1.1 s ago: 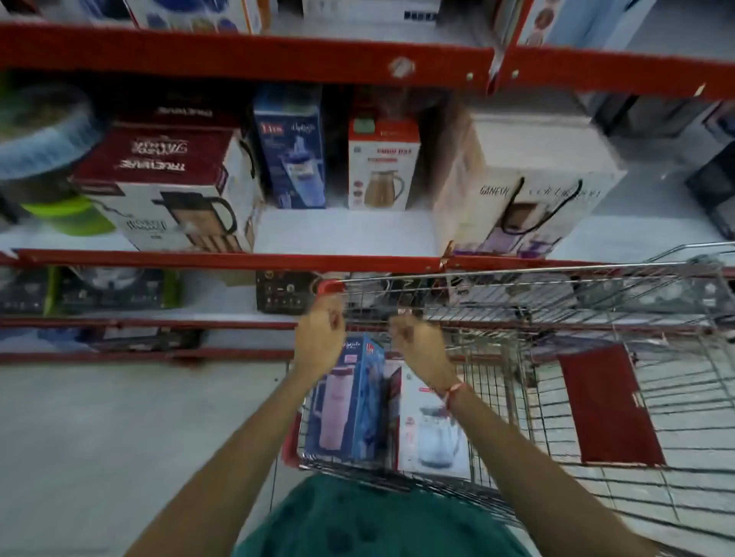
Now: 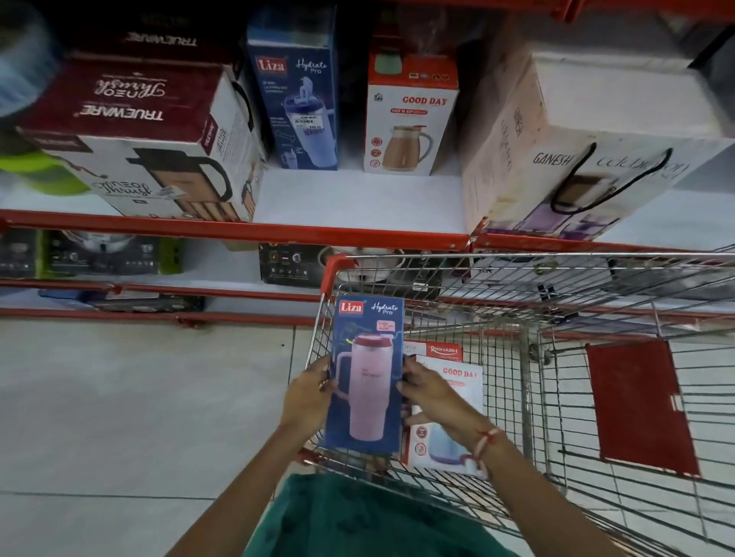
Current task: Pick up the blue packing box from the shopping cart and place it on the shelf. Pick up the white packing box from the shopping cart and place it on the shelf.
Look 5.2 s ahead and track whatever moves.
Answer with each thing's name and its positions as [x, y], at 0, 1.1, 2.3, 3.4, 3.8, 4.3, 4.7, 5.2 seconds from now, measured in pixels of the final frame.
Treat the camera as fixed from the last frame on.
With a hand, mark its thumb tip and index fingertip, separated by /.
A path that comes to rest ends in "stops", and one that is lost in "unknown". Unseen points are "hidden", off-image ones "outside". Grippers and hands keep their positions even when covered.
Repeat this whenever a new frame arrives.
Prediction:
blue Liza tumbler box: [366, 374] [301, 142] [292, 141] stops
white and orange Good Day flask box: [446, 416] hidden [437, 408] [446, 328] [449, 166] [427, 124] [411, 139] [411, 139]
white Rishabh casserole box: [432, 350] [432, 350] [432, 350] [432, 350] [432, 350] [432, 350] [432, 350] [417, 388]
left hand: [335, 375]/[338, 360] [271, 202]/[252, 175] [416, 388]/[411, 382] [366, 327]/[369, 288] [378, 225]/[361, 200] [376, 193]/[359, 170] [374, 220]/[358, 200] [383, 398]/[373, 390]
right hand: [397, 383]/[387, 357] [329, 196]/[347, 166] [451, 375]/[476, 382] [471, 303]/[493, 245] [447, 226]/[483, 194] [433, 194]/[460, 169] [442, 224]/[453, 213] [436, 397]/[445, 397]

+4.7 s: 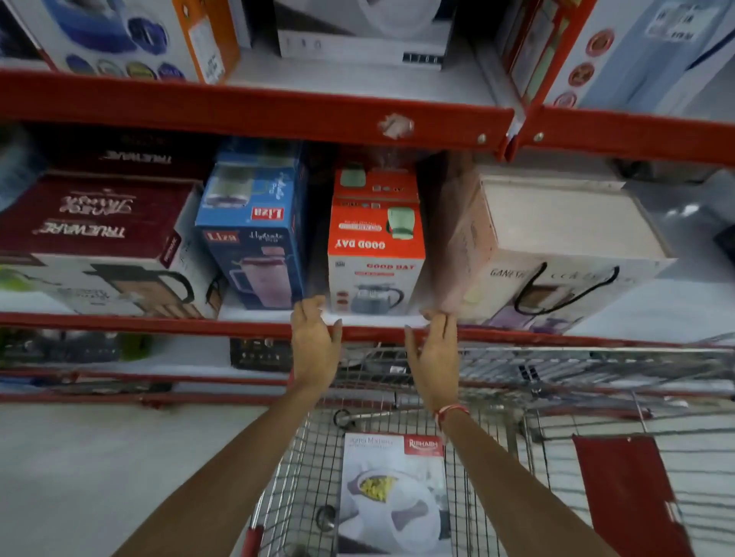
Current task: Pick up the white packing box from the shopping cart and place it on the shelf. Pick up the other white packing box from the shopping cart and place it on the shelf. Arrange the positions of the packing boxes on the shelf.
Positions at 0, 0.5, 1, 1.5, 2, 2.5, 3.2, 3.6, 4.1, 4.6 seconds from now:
blue Liza tumbler box: [255, 238] [255, 238] [255, 238] [255, 238] [255, 238] [255, 238] [255, 238] [252, 253] [242, 265] [245, 266]
white Rishabh casserole box: [394, 496] [394, 504] [381, 460] [376, 395] [385, 73] outside outside stops
left hand: [340, 322]/[325, 302] [355, 514]/[345, 500] [312, 493]/[311, 463] [272, 446]/[263, 414] [204, 182]/[163, 93] outside [190, 122]/[189, 98] [181, 222]/[212, 223] [157, 244]/[163, 223] [324, 247]/[346, 252]
right hand: [409, 326]/[420, 314] [415, 507]/[427, 504] [437, 497]/[446, 466] [472, 447]/[480, 398] [543, 196]/[625, 64] outside [335, 135]/[341, 86] [237, 271]/[281, 199] [256, 276]/[287, 216] [375, 280]/[416, 248]

